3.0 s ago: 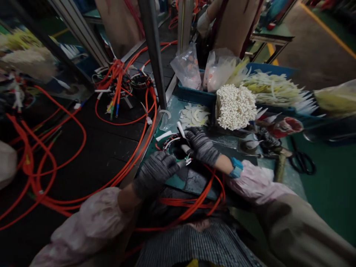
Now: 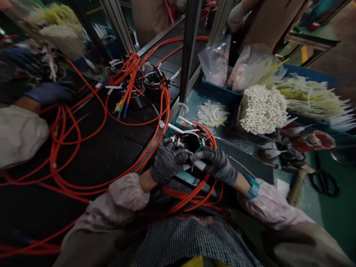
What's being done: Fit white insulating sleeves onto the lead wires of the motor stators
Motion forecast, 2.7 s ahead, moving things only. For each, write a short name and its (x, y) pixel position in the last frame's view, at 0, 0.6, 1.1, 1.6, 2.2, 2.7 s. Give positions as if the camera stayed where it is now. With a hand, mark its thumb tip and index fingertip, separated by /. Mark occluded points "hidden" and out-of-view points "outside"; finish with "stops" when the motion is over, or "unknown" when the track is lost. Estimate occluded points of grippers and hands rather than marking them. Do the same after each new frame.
motor stator with orange cables and white sleeves: (189, 144) (188, 145) (187, 145) (193, 153) (204, 167) (214, 156)
small white glue bottle with nozzle: (271, 154) (271, 154) (237, 166) (206, 178) (215, 186) (230, 175)
thin white cable tie: hidden hidden (188, 164) (196, 176) (209, 199) (223, 191)
left hand: (189, 162)/(190, 156) (187, 165)/(186, 160) (189, 134)/(183, 137) unknown
right hand: (193, 162)/(189, 161) (211, 138)/(207, 138) unknown

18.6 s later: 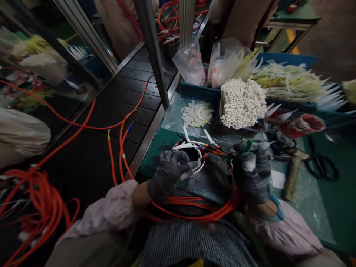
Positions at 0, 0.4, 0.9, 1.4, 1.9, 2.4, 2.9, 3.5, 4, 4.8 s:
motor stator with orange cables and white sleeves: (189, 157) (187, 155) (186, 160) (188, 172) (201, 176) (199, 175) (207, 174) (211, 169) (186, 154) (183, 154)
small green circuit board with wires: (247, 146) (182, 160) (180, 167) hidden hidden hidden (201, 188) (205, 186) (174, 158) hidden
left hand: (191, 170)/(194, 164) (175, 176)/(185, 178) (188, 179)/(194, 144) (185, 186)/(185, 155) (194, 192)/(210, 170) (199, 193)/(198, 165) (207, 188)/(206, 163) (209, 182)/(213, 159) (185, 165)/(182, 134) (189, 174)/(187, 166)
right hand: (241, 152)/(233, 147) (187, 165)/(179, 157) (185, 174)/(179, 166) (189, 188)/(180, 182) (202, 182)/(208, 160) (198, 190)/(200, 167) (217, 186)/(210, 176) (219, 181)/(211, 169) unknown

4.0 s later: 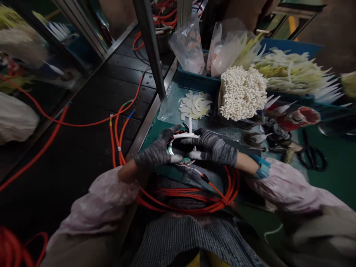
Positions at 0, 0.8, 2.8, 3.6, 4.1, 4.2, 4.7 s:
small green circuit board with wires: (170, 151) hidden (186, 157) hidden hidden hidden hidden
thin white cable tie: hidden hidden (191, 170) (190, 170) (188, 168) (188, 162) (187, 166)
left hand: (181, 158)/(179, 126) (186, 166)/(184, 159) (186, 162)/(184, 161) (183, 162)/(185, 163) (186, 162)/(184, 163) stops

